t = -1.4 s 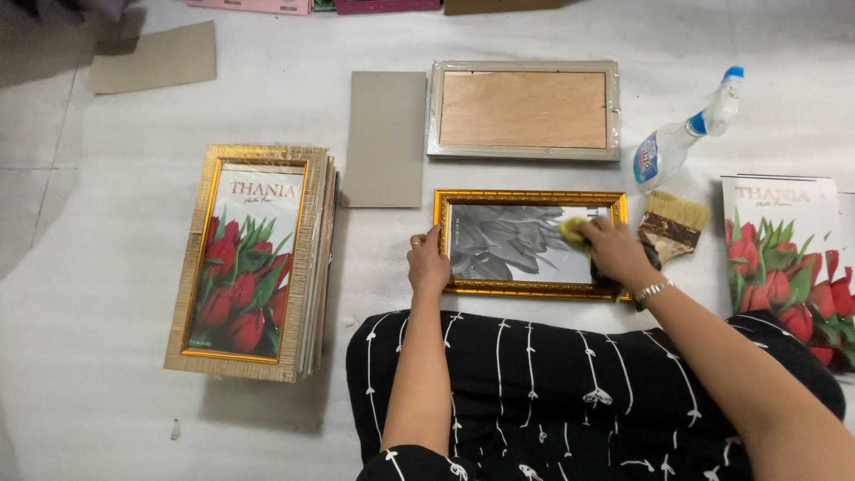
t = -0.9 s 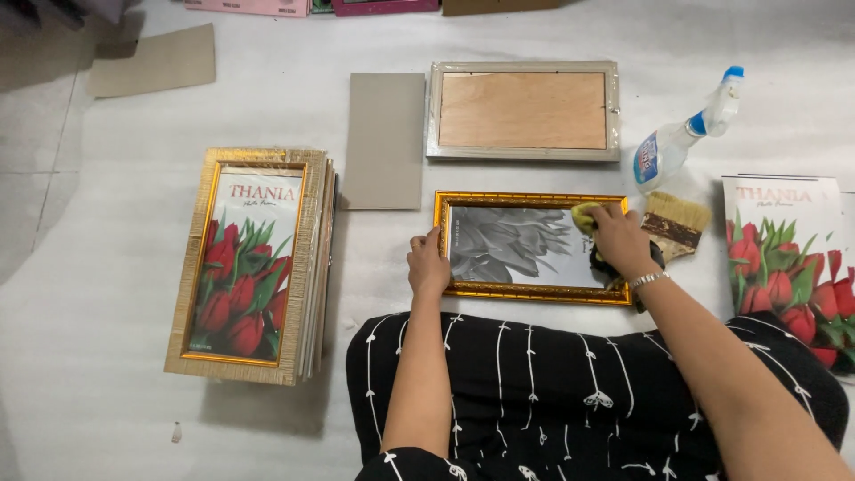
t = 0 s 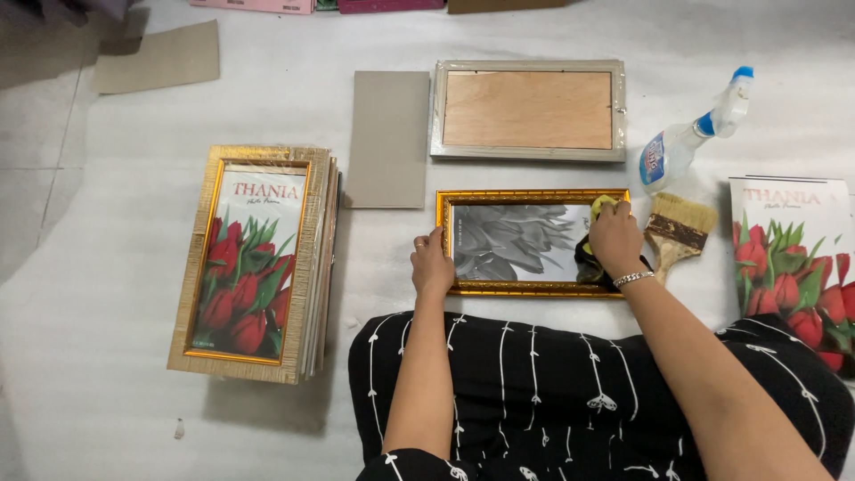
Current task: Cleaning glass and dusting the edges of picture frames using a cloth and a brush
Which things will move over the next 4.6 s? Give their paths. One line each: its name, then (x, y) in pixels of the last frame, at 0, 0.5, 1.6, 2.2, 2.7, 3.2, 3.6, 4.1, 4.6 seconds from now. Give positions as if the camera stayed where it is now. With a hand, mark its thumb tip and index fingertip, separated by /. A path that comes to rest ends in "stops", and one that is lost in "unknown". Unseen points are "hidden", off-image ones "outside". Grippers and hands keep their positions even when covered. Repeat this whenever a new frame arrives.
yellow and black cloth: (600, 234) (614, 304) (595, 235) (566, 231) (518, 253) (507, 269) (520, 229) (499, 245) (497, 251)
right hand: (599, 222)/(609, 210) (603, 284)/(601, 273) (578, 231)/(566, 214) (546, 227)/(533, 213) (504, 257)/(491, 255) (488, 277)/(473, 274) (499, 230)/(484, 223) (474, 251)/(462, 251) (480, 261)/(460, 251)

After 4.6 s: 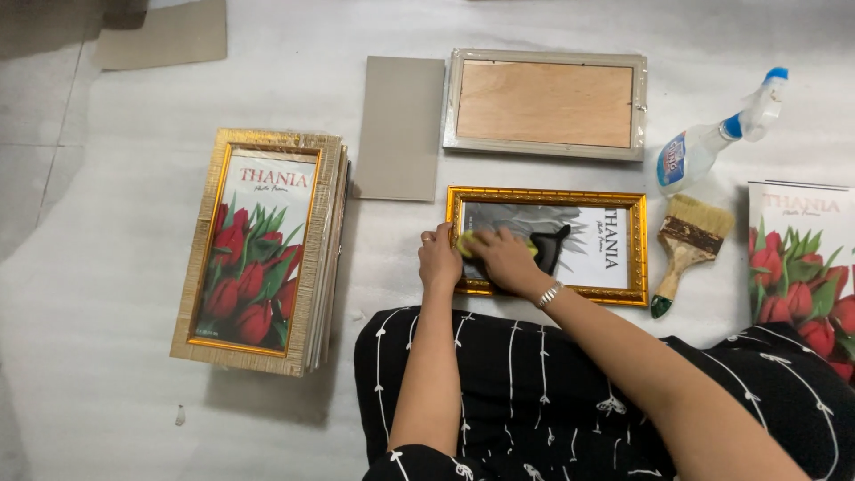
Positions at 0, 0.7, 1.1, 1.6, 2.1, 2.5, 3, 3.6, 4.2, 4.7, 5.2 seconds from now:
yellow and black cloth: (508, 247) (522, 231) (627, 244) (529, 244) (622, 255) (525, 252) (608, 264) (512, 268) (641, 271) (490, 262) (487, 266)
left hand: (452, 252)/(450, 229) (451, 252)/(449, 229) (451, 252)/(449, 228) (450, 250)/(448, 227) (449, 251)/(447, 227) (450, 249)/(448, 226) (447, 249)/(446, 226) (448, 250)/(445, 226) (446, 249)/(445, 225) (446, 248)/(440, 230) (499, 266)/(467, 243)
right hand: (490, 257)/(470, 246) (500, 223)/(487, 206) (617, 235)/(622, 214) (503, 233)/(500, 214) (620, 256)/(611, 232) (506, 248)/(494, 231) (594, 264)/(574, 251) (474, 266)/(463, 258) (614, 275)/(602, 276) (462, 259)/(461, 248) (594, 282)/(604, 258)

